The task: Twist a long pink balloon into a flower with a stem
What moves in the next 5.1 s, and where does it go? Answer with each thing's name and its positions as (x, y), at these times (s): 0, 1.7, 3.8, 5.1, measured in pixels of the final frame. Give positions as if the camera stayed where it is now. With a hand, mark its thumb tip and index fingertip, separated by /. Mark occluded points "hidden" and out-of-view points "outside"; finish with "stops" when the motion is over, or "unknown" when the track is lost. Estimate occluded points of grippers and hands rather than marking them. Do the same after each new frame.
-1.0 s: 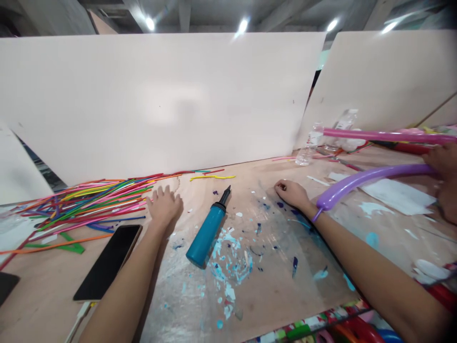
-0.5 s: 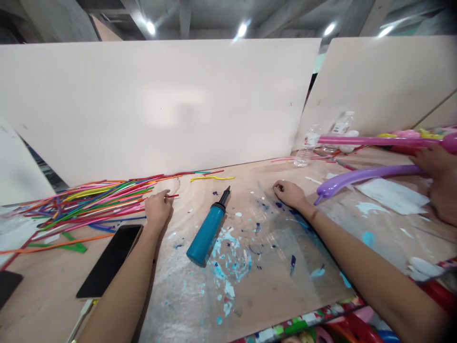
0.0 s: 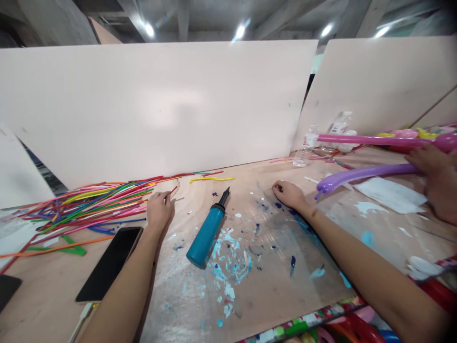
long pink twisted balloon: (378, 141) (378, 141) (324, 162) (173, 223)
short red strip: (172, 191) (177, 199) stops
clear plastic water bottle: (306, 147) (306, 147) (306, 147) (269, 152)
right hand: (275, 189)/(275, 189) (274, 188)/(277, 190) (308, 170)/(321, 154) (271, 160)/(274, 148)

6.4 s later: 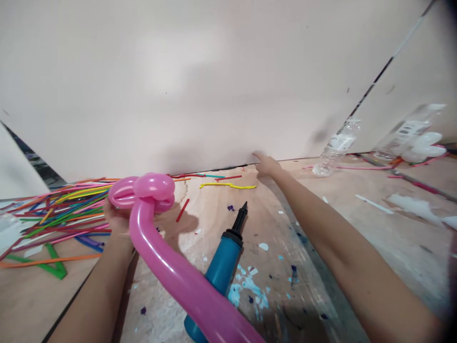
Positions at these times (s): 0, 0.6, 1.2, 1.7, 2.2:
right hand: (259, 167)/(255, 154) (257, 165)/(254, 153) (250, 168)/(247, 161) (245, 167)/(243, 164) (252, 167)/(247, 159)

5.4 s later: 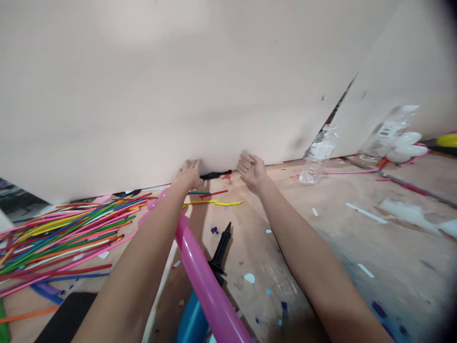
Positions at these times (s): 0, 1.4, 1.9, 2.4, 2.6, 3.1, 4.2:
clear plastic water bottle: (319, 154) (319, 154) (319, 154) (319, 154) (319, 154) (284, 145) (281, 148)
white paper tissue: hidden hidden hidden (338, 177) (336, 177) (269, 167) (235, 168)
large white board: (168, 76) (167, 76) (162, 91) stops
right hand: (251, 154)/(246, 155) (264, 161)/(265, 161) (272, 162)/(274, 162) (349, 168)/(348, 174) (327, 188)/(333, 180) (263, 183)/(265, 182) (235, 171)/(236, 167)

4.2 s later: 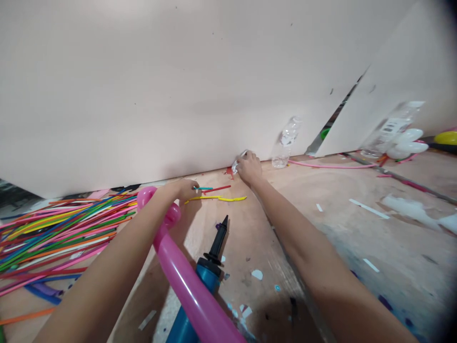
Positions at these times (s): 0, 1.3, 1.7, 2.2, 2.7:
white paper tissue: (239, 163) (233, 169) (235, 172) (255, 178) (273, 178)
left hand: (203, 193)/(199, 191) (206, 194)/(202, 189) (201, 195)/(199, 189) (192, 197)/(195, 189) (194, 195)/(202, 185)
right hand: (239, 166)/(239, 162) (233, 170)/(228, 174) (234, 179)/(229, 180) (258, 186)/(252, 186) (275, 181)/(272, 180)

